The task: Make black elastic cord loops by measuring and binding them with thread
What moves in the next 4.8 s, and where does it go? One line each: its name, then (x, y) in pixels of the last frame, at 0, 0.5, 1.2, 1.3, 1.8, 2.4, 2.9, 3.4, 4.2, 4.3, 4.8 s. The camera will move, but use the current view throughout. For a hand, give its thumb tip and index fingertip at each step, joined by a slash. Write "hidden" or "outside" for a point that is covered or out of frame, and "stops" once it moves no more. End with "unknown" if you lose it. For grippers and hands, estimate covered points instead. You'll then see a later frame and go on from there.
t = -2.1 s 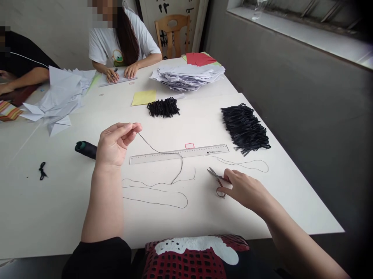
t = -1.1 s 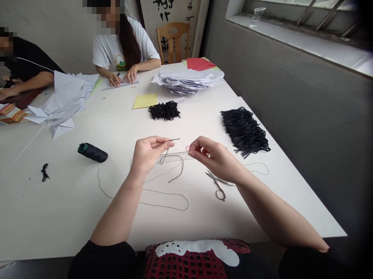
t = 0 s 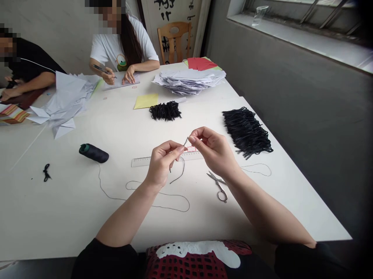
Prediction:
small metal scissors: (219, 184) (219, 184) (219, 184) (219, 184) (219, 184) (219, 184) (219, 184) (219, 184) (220, 185) (219, 186) (198, 186)
black elastic cord: (182, 158) (181, 157) (183, 159) (183, 157) (200, 138) (225, 133) (217, 134) (189, 143) (185, 141) (185, 142) (188, 143)
left hand: (183, 146)/(183, 152) (180, 143)/(180, 149) (186, 146)/(183, 155) (187, 145)/(185, 154) (180, 154)/(180, 160) (179, 164)/(177, 168) (176, 162)/(173, 167) (179, 153)/(174, 159) (173, 139)/(171, 145) (175, 140)/(172, 147) (186, 153)/(181, 159)
right hand: (187, 135)/(190, 141) (186, 136)/(180, 138) (183, 142)/(183, 147) (189, 135)/(189, 142) (251, 101)/(251, 108) (310, 91)/(306, 95) (295, 72)/(296, 77) (205, 134)/(207, 130) (236, 196)/(228, 192) (233, 194)/(227, 192) (204, 199)/(206, 199)

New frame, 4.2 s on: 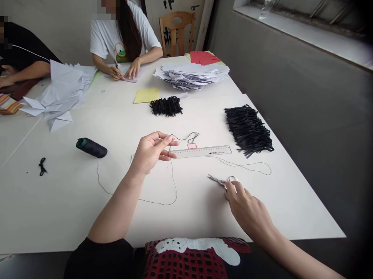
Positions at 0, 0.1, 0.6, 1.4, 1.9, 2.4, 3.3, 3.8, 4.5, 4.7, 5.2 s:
small metal scissors: (221, 183) (221, 184) (202, 184) (199, 185) (200, 182) (203, 196) (202, 199) stops
black elastic cord: (188, 138) (187, 139) (190, 140) (190, 140) (190, 140) (192, 140) (177, 143) (178, 147) (181, 147) stops
left hand: (176, 135)/(172, 142) (178, 136)/(174, 143) (188, 150)/(183, 156) (192, 154)/(186, 161) (188, 153)/(185, 160) (174, 148)/(175, 153) (129, 148)/(127, 149) (132, 151)/(131, 152) (134, 152)/(132, 153) (136, 152)/(133, 153) (137, 153)/(135, 153)
right hand: (236, 194)/(228, 190) (233, 192)/(227, 190) (206, 197)/(208, 197) (201, 198)/(211, 198) (203, 194)/(206, 194) (211, 196)/(204, 192) (227, 138)/(226, 144) (238, 141)/(230, 139) (231, 141)/(227, 145) (233, 142)/(228, 145) (229, 151)/(228, 146)

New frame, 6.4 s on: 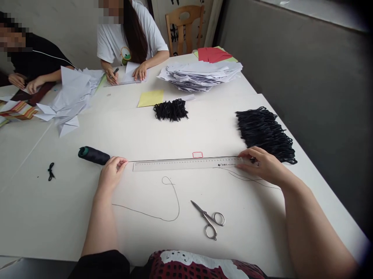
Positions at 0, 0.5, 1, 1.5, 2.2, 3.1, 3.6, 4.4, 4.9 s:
left hand: (126, 162)/(126, 163) (141, 166)/(139, 157) (152, 174)/(141, 161) (152, 173)/(138, 158) stops

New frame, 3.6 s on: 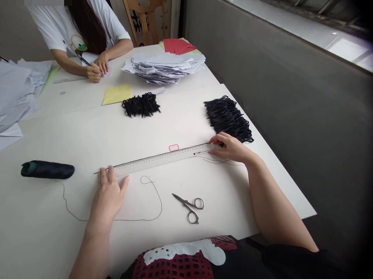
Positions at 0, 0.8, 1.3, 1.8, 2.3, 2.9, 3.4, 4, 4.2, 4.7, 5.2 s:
black elastic cord: (161, 153) (161, 154) (161, 154) (162, 154) (147, 159) (160, 156) (163, 155) (164, 154) (164, 154) (170, 153) (164, 154)
right hand: (209, 151)/(210, 144) (210, 151)/(211, 143) (209, 151)/(212, 145) (209, 151)/(210, 144) (150, 163)/(144, 162) (115, 172)/(108, 170) (121, 174)/(114, 168) (130, 172)/(122, 166) (130, 172)/(122, 167) (128, 173)/(120, 167) (126, 170)/(120, 154)

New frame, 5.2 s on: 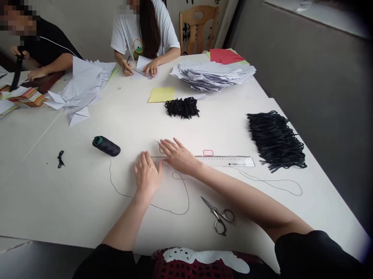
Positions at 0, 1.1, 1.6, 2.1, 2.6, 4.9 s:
black elastic cord: (198, 156) (195, 158) (186, 157) (182, 153) (210, 145) (210, 145)
thin black thread strand: (170, 211) (170, 211) (170, 211) (170, 211) (170, 211) (172, 223)
left hand: (161, 161)/(147, 151) (146, 136)/(147, 132) (126, 136)/(143, 134) (123, 134)/(136, 129) (151, 146)/(147, 138) (108, 138)/(112, 141)
right hand: (163, 161)/(160, 146) (213, 188)/(207, 176) (205, 168)/(204, 152) (203, 160)/(208, 146) (222, 152)/(237, 140) (170, 185)/(168, 179)

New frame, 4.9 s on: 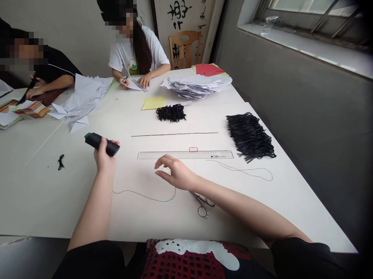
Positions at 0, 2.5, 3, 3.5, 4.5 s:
thin black thread strand: (156, 200) (137, 200) (140, 174) (142, 187) (142, 180)
left hand: (105, 137)/(108, 140) (106, 147)/(77, 139) (117, 142)/(116, 148) unknown
right hand: (156, 172)/(155, 168) (246, 146)/(253, 149) (249, 130)/(250, 133) (221, 145)/(228, 147) (193, 151)/(192, 151)

